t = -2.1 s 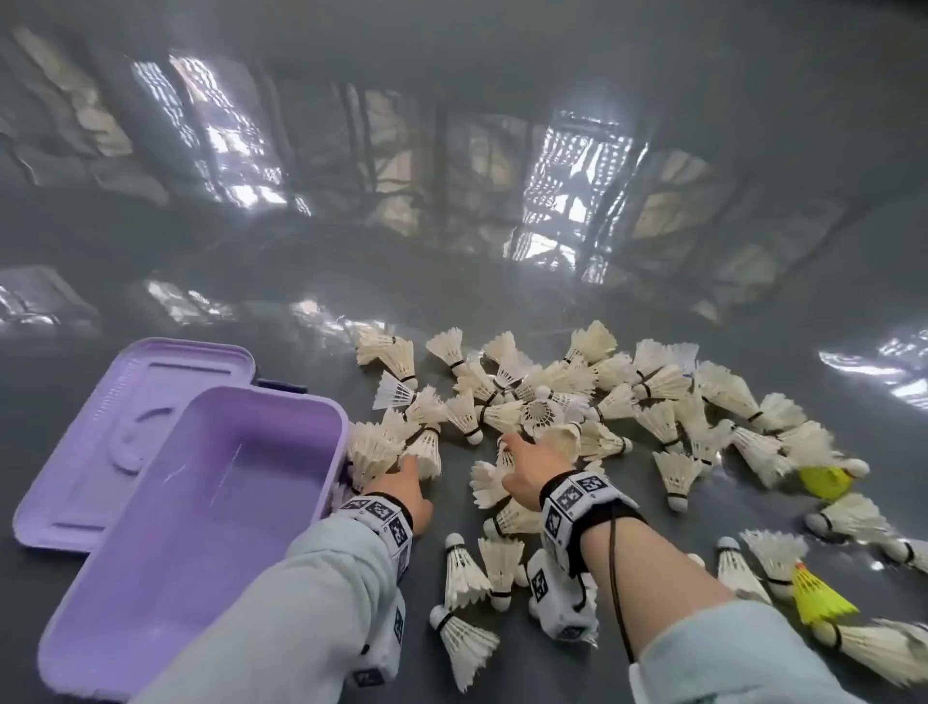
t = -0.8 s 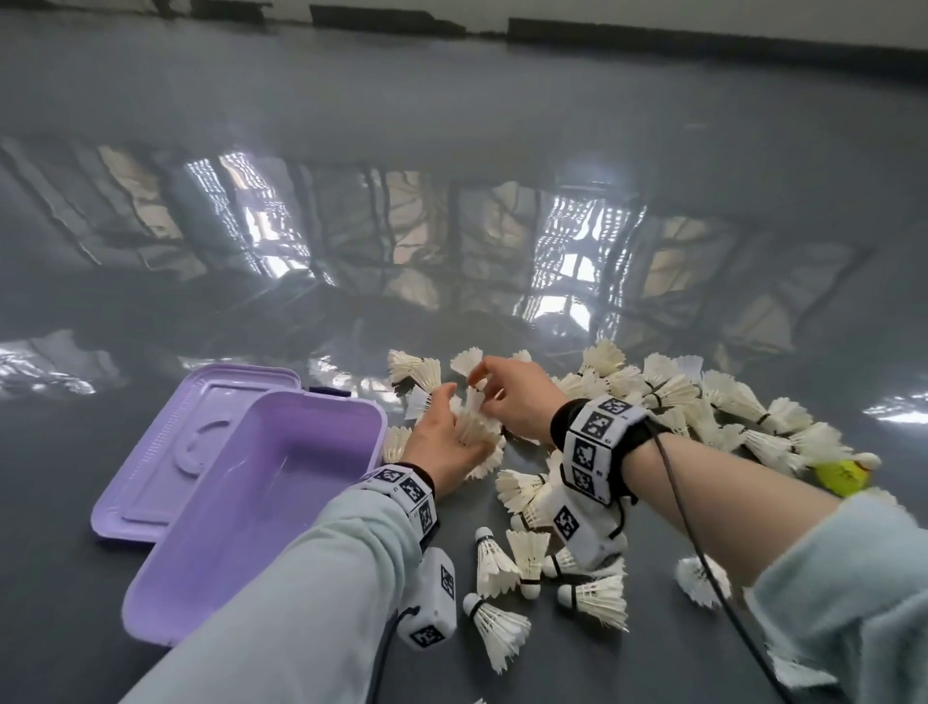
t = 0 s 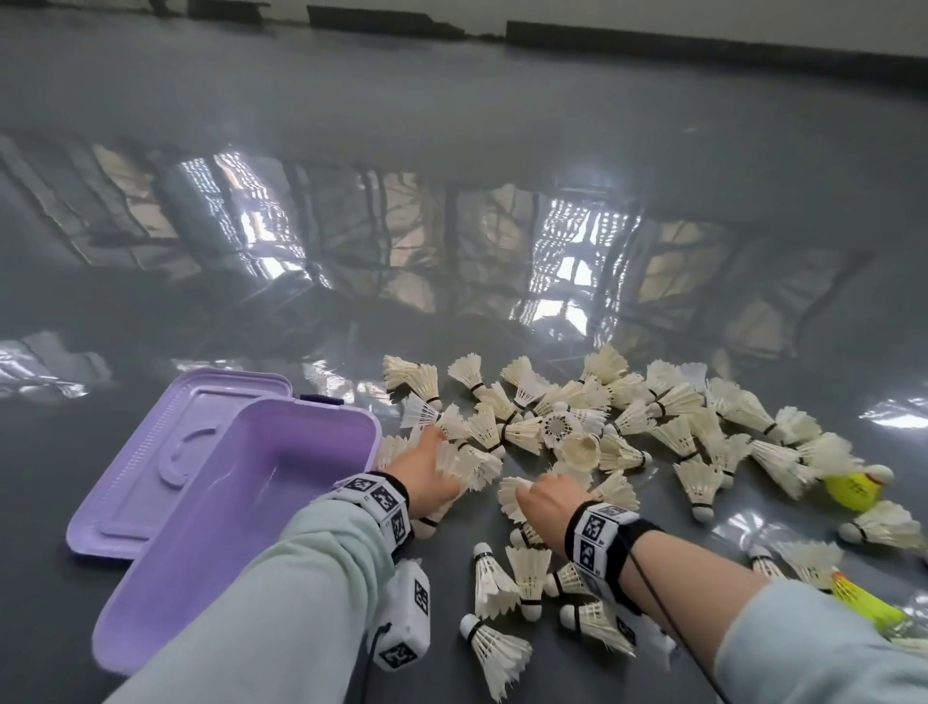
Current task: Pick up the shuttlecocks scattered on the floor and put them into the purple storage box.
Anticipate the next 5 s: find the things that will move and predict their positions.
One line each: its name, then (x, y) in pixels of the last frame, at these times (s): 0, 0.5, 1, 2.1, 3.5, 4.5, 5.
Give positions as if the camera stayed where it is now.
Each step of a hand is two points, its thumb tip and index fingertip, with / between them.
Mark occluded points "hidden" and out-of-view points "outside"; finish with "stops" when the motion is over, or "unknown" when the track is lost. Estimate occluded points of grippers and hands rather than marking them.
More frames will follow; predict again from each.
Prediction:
stack of white shuttlecocks: (451, 476) (449, 497) (456, 513) (462, 502) (460, 511) stops
white shuttlecock: (515, 498) (483, 458) (477, 478) hidden hidden hidden hidden
white shuttlecock: (529, 579) (529, 579) (529, 579) (481, 474) hidden hidden hidden
white shuttlecock: (493, 584) (493, 584) (493, 584) (493, 584) (479, 476) hidden hidden
left hand: (455, 480)/(444, 435) (454, 516)/(444, 461) (471, 535)/(470, 461) (463, 544)/(460, 433) (452, 566)/(467, 443) (468, 554)/(466, 437) (463, 564)/(462, 447)
right hand: (538, 502)/(532, 499) (502, 455)/(505, 456) (505, 492)/(502, 471) (487, 483)/(485, 487) (487, 475)/(485, 452) (559, 529)/(559, 526) (579, 485)/(576, 463)

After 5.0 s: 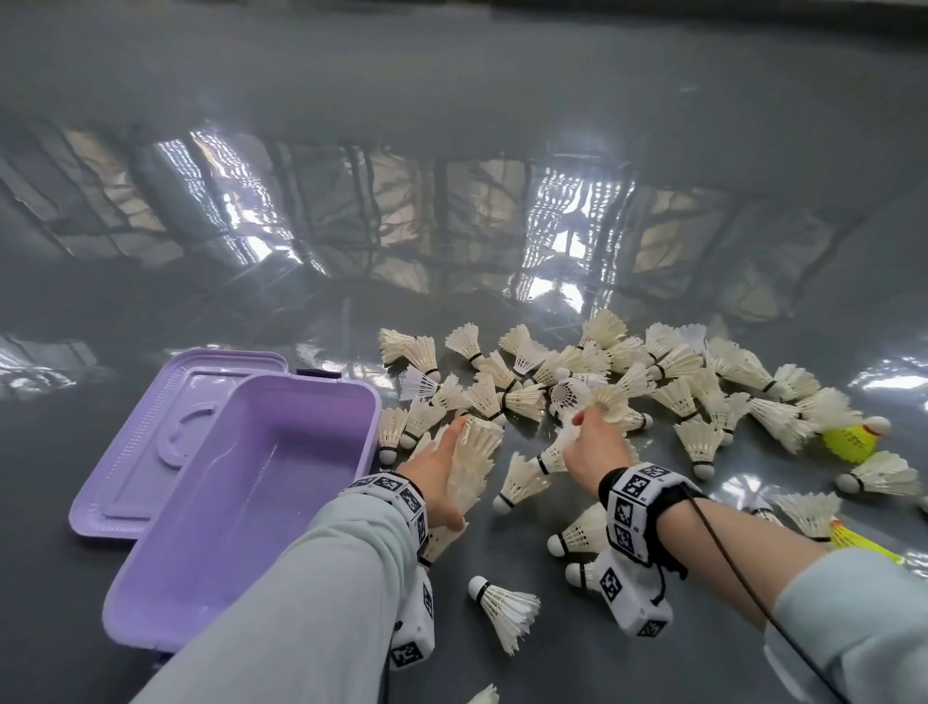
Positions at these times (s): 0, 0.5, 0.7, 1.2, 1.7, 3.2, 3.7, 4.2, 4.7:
stack of white shuttlecocks: (463, 482) (467, 486) (474, 488) (487, 471) (487, 475) (467, 457) (467, 446) (464, 436) (466, 435)
white shuttlecock: (560, 449) (531, 399) (506, 432) (506, 430) (502, 434) (485, 425) (486, 413) (482, 407) (483, 405)
white shuttlecock: (519, 483) (519, 483) (519, 483) (519, 483) (519, 483) (519, 483) (519, 483) (498, 469) (526, 367)
left hand: (467, 526)/(462, 413) (464, 535)/(470, 421) (466, 541)/(482, 422) (479, 523)/(502, 398) (483, 529)/(500, 396) (496, 447)/(469, 422) (481, 434)/(453, 417) (482, 430)/(456, 412) (478, 431)/(450, 410)
right hand: (580, 447)/(577, 426) (552, 404)/(549, 415) (527, 437)/(523, 441) (516, 434)/(507, 438) (512, 434)/(514, 440) (497, 423)/(499, 434) (542, 401)/(542, 408) (519, 480)/(511, 482) (546, 385)/(549, 354)

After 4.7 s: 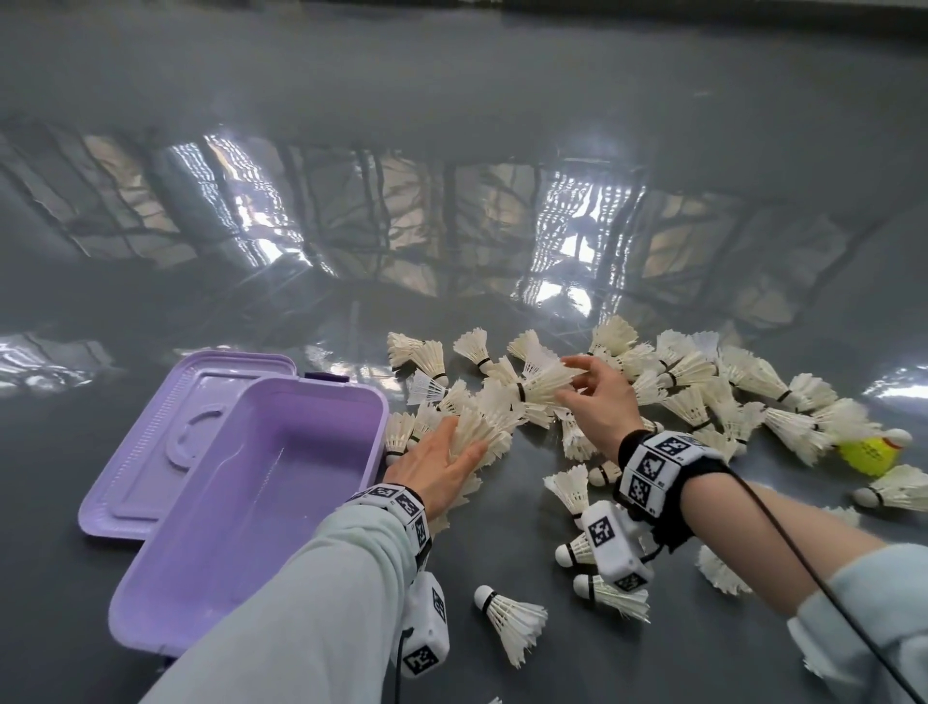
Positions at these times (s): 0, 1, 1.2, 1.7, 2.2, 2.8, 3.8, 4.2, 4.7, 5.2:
stack of white shuttlecocks: (474, 443) (225, 447) (252, 454) (239, 463) (236, 457) (232, 506) stops
white shuttlecock: (545, 385) (251, 412) hidden hidden hidden hidden hidden hidden hidden hidden
stack of white shuttlecocks: hidden hidden hidden hidden hidden hidden (449, 411) (462, 418) (430, 424) (444, 453)
white shuttlecock: hidden hidden hidden hidden hidden (473, 436) (477, 384) (470, 404) hidden hidden
left hand: (486, 439)/(458, 416) (307, 498)/(244, 449) (301, 539)/(249, 464) (266, 509)/(242, 462) (253, 493)/(230, 477) (396, 415)/(400, 423) (454, 427)/(433, 387) (482, 443)/(454, 389) (431, 455)/(410, 407) (450, 475)/(428, 435)
right hand: (556, 393)/(559, 361) (276, 429)/(282, 406) (289, 448)/(299, 406) (280, 481)/(283, 436) (285, 470)/(290, 433) (471, 421)/(462, 427) (487, 374)/(483, 380) (476, 399)/(474, 404) (494, 453)/(493, 456) (512, 616)/(531, 622)

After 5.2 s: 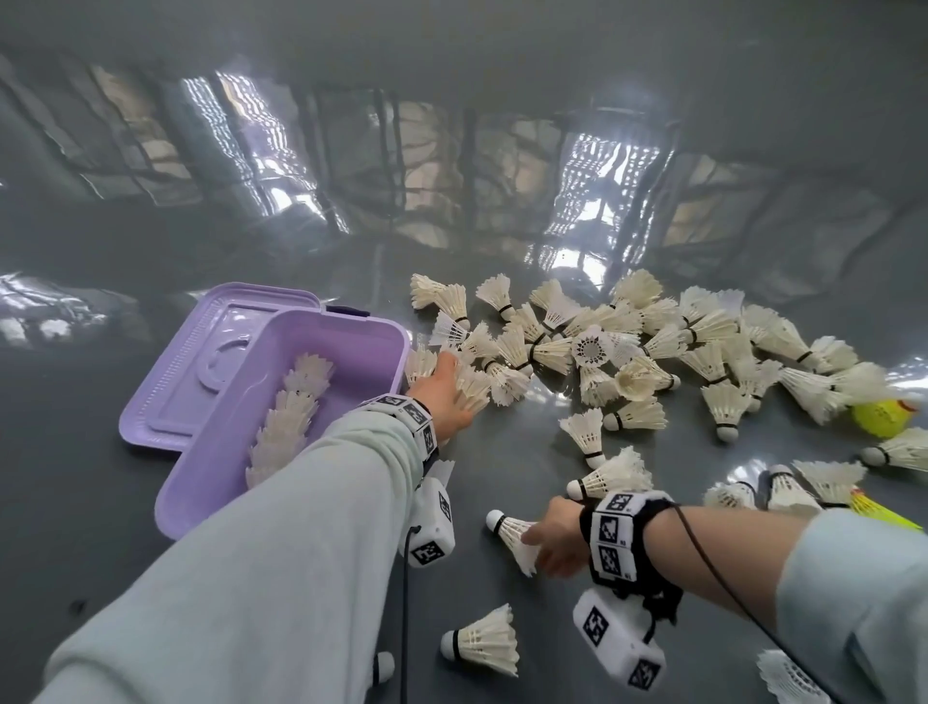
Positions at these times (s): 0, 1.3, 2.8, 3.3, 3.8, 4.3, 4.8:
stack of white shuttlecocks: (468, 388) (472, 413) (452, 417) (410, 388) (402, 380) (482, 381) (473, 390)
white shuttlecock: (516, 537) (484, 402) hidden hidden hidden hidden hidden
white shuttlecock: (484, 642) (484, 642) (468, 396) hidden hidden hidden hidden
white shuttlecock: (380, 668) (380, 668) (380, 668) (380, 668) (377, 606) (564, 365) (491, 356)
left hand: (473, 408)/(454, 370) (467, 446)/(473, 372) (448, 452)/(456, 359) (416, 424)/(401, 328) (406, 413)/(395, 323) (468, 427)/(481, 337) (463, 445)/(475, 322)
right hand: (525, 539)/(541, 547) (524, 406)/(531, 401) (491, 376)/(491, 359) unknown

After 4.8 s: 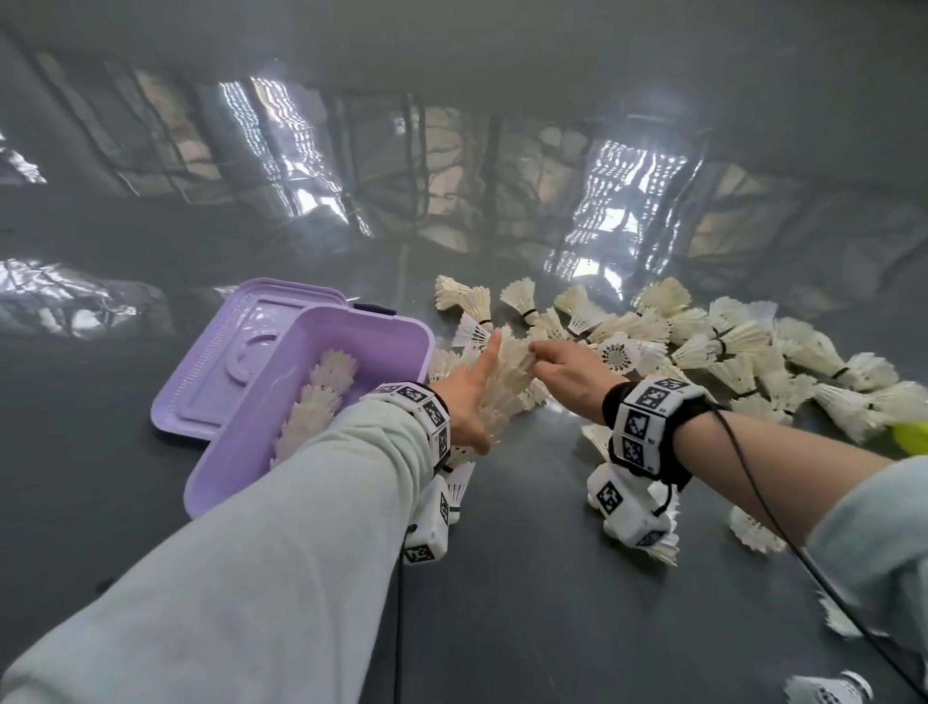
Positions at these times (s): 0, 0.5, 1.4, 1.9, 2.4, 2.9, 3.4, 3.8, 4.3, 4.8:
stack of white shuttlecocks: (497, 392) (491, 392) (478, 372) (491, 414) (495, 406) (485, 412) (471, 384) (479, 399) (476, 364) (363, 309)
white plastic shuttlecock: (457, 489) (457, 489) (546, 444) (537, 338) (511, 360) (501, 355) (485, 328) (498, 347) hidden hidden
white shuttlecock: (450, 439) (450, 439) (450, 439) hidden hidden hidden hidden (533, 286) (496, 305) (392, 264)
left hand: (485, 447)/(501, 325) (488, 430)/(493, 326) (474, 410)/(472, 311) (482, 463)/(500, 353) (488, 448)/(507, 333) (480, 453)/(495, 343) (481, 414)/(467, 308) (471, 448)/(484, 327) (475, 411)/(477, 297) (360, 360)/(342, 278)
right hand: (538, 365)/(531, 378) (525, 352)/(521, 341) (546, 421)/(553, 433) (547, 329)/(544, 333) (514, 359)/(513, 371) (508, 332)/(510, 334) (496, 415)/(496, 407) (548, 281)/(544, 289) (509, 310)/(507, 322) (407, 264)/(410, 268)

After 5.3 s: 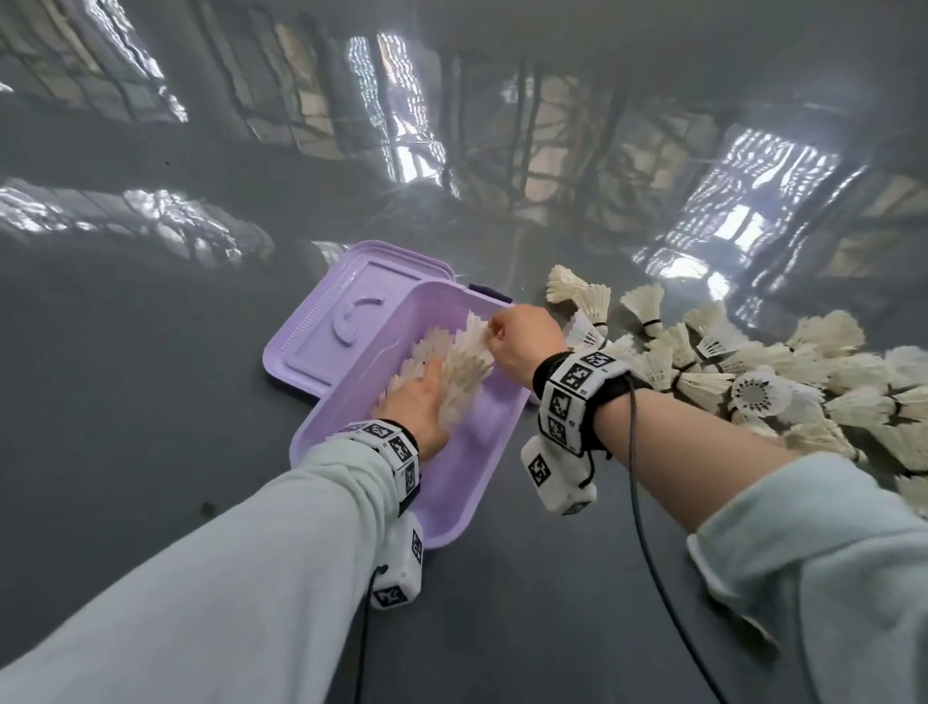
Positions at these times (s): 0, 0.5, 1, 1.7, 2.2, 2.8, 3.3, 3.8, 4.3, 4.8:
stack of white shuttlecocks: (460, 376) (445, 392) (464, 386) (472, 421) stops
white shuttlecock: (640, 410) (640, 410) (642, 414) (645, 420) (636, 403) (609, 415) (659, 439) (656, 442) (644, 455) (658, 463)
white shuttlecock: hidden hidden hidden (734, 495) (732, 493) (688, 385) (704, 436) (682, 444) (668, 460) hidden
white shuttlecock: (761, 561) (761, 561) (761, 561) (761, 561) (761, 561) (761, 561) (761, 561) (772, 567) (760, 485) (720, 448)
left hand: (451, 416)/(439, 345) (440, 437)/(417, 398) (465, 426)/(430, 383) (648, 433)/(662, 423) (633, 439)/(630, 404) (616, 445)/(610, 388) (681, 467)/(713, 385) (648, 470)/(656, 428) (632, 480)/(656, 432) (655, 491)/(682, 421)
right hand: (494, 331)/(493, 338) (458, 379)/(467, 358) (500, 348)/(479, 319) (757, 461)/(746, 441) (740, 476)/(739, 486) (705, 376)/(711, 392) (703, 428)/(698, 436) (791, 562)/(815, 579) (780, 481)/(783, 475) (729, 451)/(737, 445)

